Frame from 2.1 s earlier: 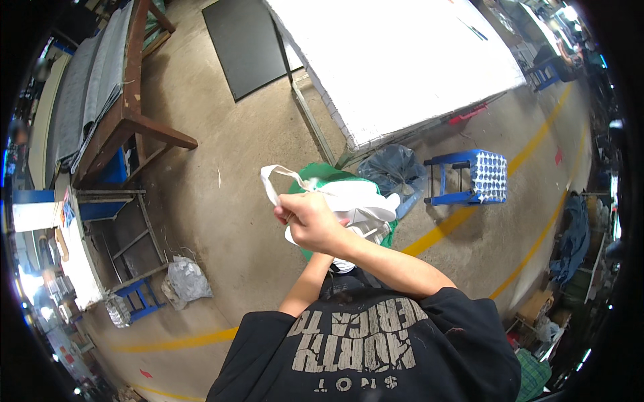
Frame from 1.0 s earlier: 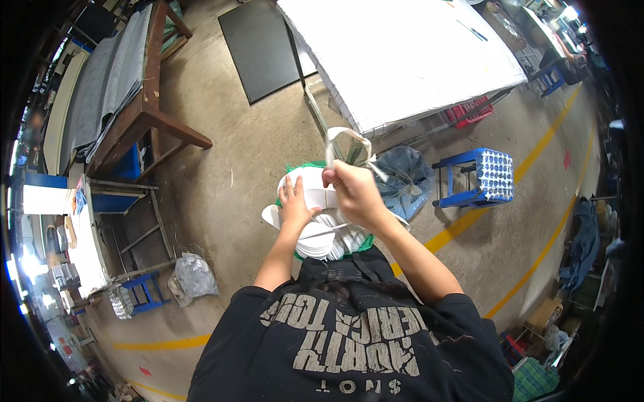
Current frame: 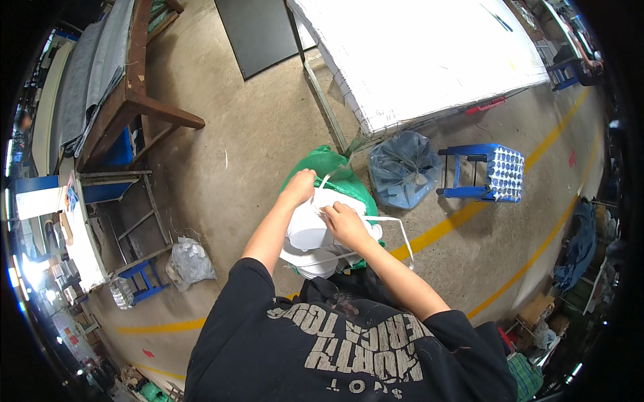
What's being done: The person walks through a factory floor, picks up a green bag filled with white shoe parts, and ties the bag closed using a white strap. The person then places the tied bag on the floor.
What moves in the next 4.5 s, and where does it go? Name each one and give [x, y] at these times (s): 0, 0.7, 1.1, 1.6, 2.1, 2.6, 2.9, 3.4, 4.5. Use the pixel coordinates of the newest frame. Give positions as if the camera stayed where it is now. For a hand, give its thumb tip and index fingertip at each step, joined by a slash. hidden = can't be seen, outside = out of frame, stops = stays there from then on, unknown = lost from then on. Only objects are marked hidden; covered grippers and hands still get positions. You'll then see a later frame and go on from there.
white strap: [322, 189] [344, 188] [347, 182] [357, 181] [370, 191] [363, 186] [359, 183] [377, 193] [315, 175]
left hand: [309, 185]/[314, 177] [329, 187]/[324, 186] [337, 189]/[338, 186] [347, 186]/[343, 185] [336, 192]/[335, 193] [319, 183]/[317, 183] [322, 182]/[323, 189] [335, 184]/[330, 190] [283, 154]/[292, 163]
right hand: [326, 218]/[325, 212] [354, 204]/[351, 199] [347, 192]/[350, 191] [352, 183]/[346, 188] [344, 184]/[345, 188] [339, 182]/[341, 187] [340, 184]/[343, 189] [336, 187]/[329, 192] [358, 195]/[354, 193]

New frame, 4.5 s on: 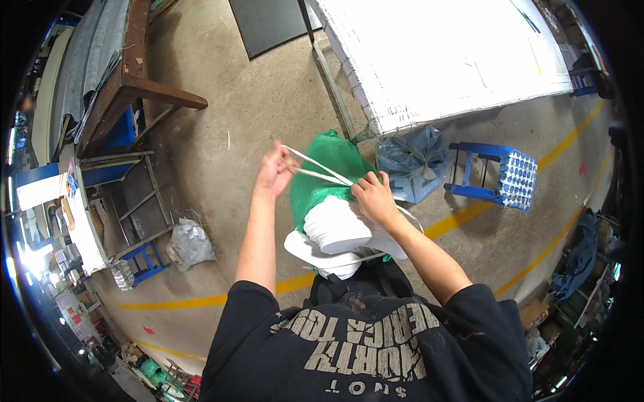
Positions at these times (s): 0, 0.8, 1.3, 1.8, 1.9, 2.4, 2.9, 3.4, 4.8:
green bag filled with white shoe parts: [334, 199] [340, 203] [341, 200] [348, 197] [345, 198] [357, 199] [331, 200] [343, 192] [301, 176]
white strap: [317, 171] [346, 178] [344, 177] [334, 179] [312, 190] [227, 216] [304, 151] [324, 224] [348, 212]
left hand: [283, 147]/[292, 156] [329, 175]/[335, 156] [346, 176]/[349, 172] [314, 156]/[314, 163] [280, 146]/[284, 157] [98, 184]/[114, 193] [348, 230]/[355, 213] [351, 214]/[361, 187] [320, 235]/[313, 229]
right hand: [361, 194]/[358, 192] [365, 188]/[361, 184] [373, 188]/[367, 185] [373, 192]/[366, 187] [379, 199]/[373, 193] [314, 193]/[313, 178] [320, 176]/[325, 188] [325, 246]/[331, 249] [357, 238]/[358, 246]

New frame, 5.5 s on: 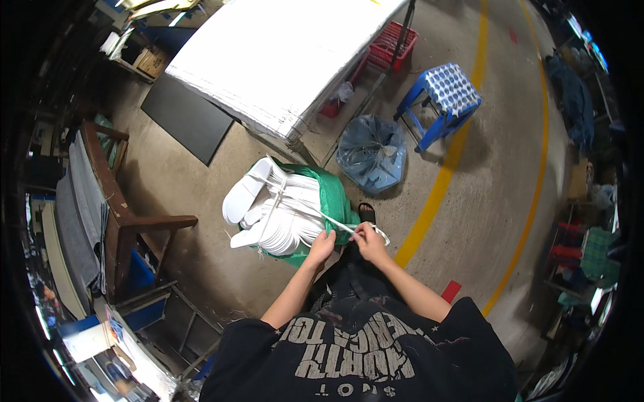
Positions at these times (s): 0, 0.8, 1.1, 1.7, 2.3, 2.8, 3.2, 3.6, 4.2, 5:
green bag filled with white shoe parts: [292, 213] [300, 223] [306, 220] [298, 219] [300, 224] [309, 209] [318, 206] [330, 207] [305, 226] [297, 227]
white strap: [337, 223] [337, 242] [345, 241] [340, 224] [343, 204] [337, 225] [354, 216] [361, 219] [313, 196] [326, 164]
left hand: [333, 231]/[337, 232] [353, 258]/[344, 241] [351, 246]/[347, 247] [352, 236]/[346, 238] [269, 237]/[278, 239] [321, 258]/[304, 224] [321, 233]/[307, 215] [292, 188]/[280, 184] [263, 251]/[268, 252] [342, 256]/[337, 223]
right hand: [354, 235]/[355, 232] [342, 240]/[346, 237] [348, 240]/[353, 237] [351, 237]/[349, 223] [355, 219]/[354, 222] [337, 239]/[341, 240] [359, 223]/[359, 224] [368, 226]/[367, 229] [331, 201]/[323, 203] [326, 177]/[330, 197]

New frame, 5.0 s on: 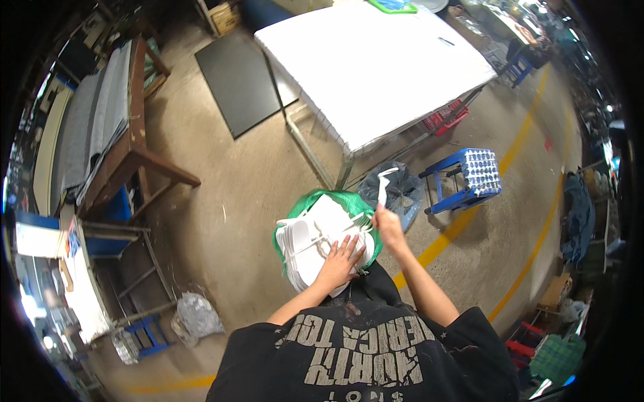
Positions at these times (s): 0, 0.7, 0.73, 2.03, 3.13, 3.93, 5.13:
green bag filled with white shoe parts: [326, 237] [338, 229] [338, 229] [332, 225] stops
white strap: [382, 195] [333, 236] [335, 235] [360, 209] [332, 230] [337, 226] [352, 222]
left hand: [355, 277]/[364, 247] [356, 253]/[359, 240] [348, 247]/[350, 237] [329, 236]/[332, 225] [325, 231]/[330, 237] [328, 231]/[333, 237] [350, 226]/[346, 227]
right hand: [378, 205]/[373, 223] [332, 245]/[338, 243] [335, 243]/[340, 242] [369, 227]/[365, 230] [344, 226]/[342, 223] [345, 233]/[344, 223] [361, 218]/[363, 220]

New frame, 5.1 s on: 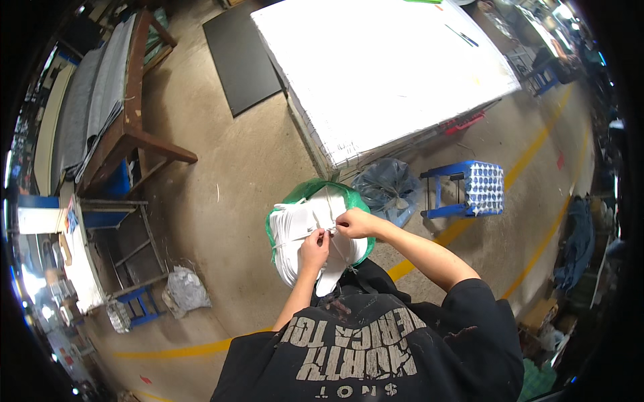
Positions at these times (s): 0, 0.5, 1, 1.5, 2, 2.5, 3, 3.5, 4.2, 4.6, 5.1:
white strap: [330, 230] [351, 211] [380, 209] [403, 201] [408, 179] [391, 197] [340, 213] [325, 237] [335, 230] [346, 228] [317, 244]
small paper tag: hidden hidden hidden hidden [363, 131] [360, 150] [329, 218] [318, 245] [329, 244] [320, 255] [339, 266]
left hand: [328, 233]/[325, 233] [310, 230]/[308, 226] [275, 188]/[276, 182] [396, 107]/[397, 95] [364, 136]/[366, 117] [353, 152]/[353, 150] [330, 221]/[336, 212] [324, 236]/[324, 238] [339, 234]/[329, 237] [324, 246]/[320, 246] [305, 245]/[313, 240]
right hand: [338, 228]/[341, 230] [374, 205]/[376, 202] [422, 211]/[427, 210] [430, 210]/[418, 212] [427, 171]/[417, 171] [402, 172]/[404, 169] [350, 215]/[353, 212] [333, 243]/[335, 234] [343, 222]/[350, 221] [368, 173]/[368, 179] [345, 259]/[328, 246]

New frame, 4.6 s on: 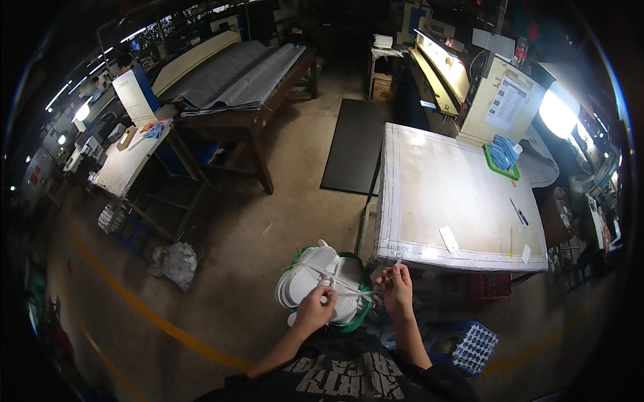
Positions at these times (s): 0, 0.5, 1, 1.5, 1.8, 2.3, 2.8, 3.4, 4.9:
white strap: [357, 292] [337, 281] [349, 285] [353, 288] [350, 288] [324, 279] [323, 279] [337, 281] [354, 288]
small paper tag: [327, 298] [340, 305] [346, 306] [353, 304] [350, 299] [339, 298] [341, 293] [339, 297] hidden
left hand: [336, 293]/[331, 294] [329, 278]/[334, 281] [341, 286]/[343, 286] [346, 296]/[350, 287] [339, 288]/[338, 285] [314, 271]/[318, 272] [310, 271]/[316, 272] [321, 267]/[324, 267] [349, 283]/[356, 294]
right hand: [395, 266]/[393, 270] [348, 301]/[346, 282] [360, 295]/[360, 288] [359, 294]/[362, 289] [355, 292]/[362, 284] [350, 302]/[354, 302] [359, 308]/[358, 300] [347, 313]/[347, 307] [358, 299]/[357, 291]

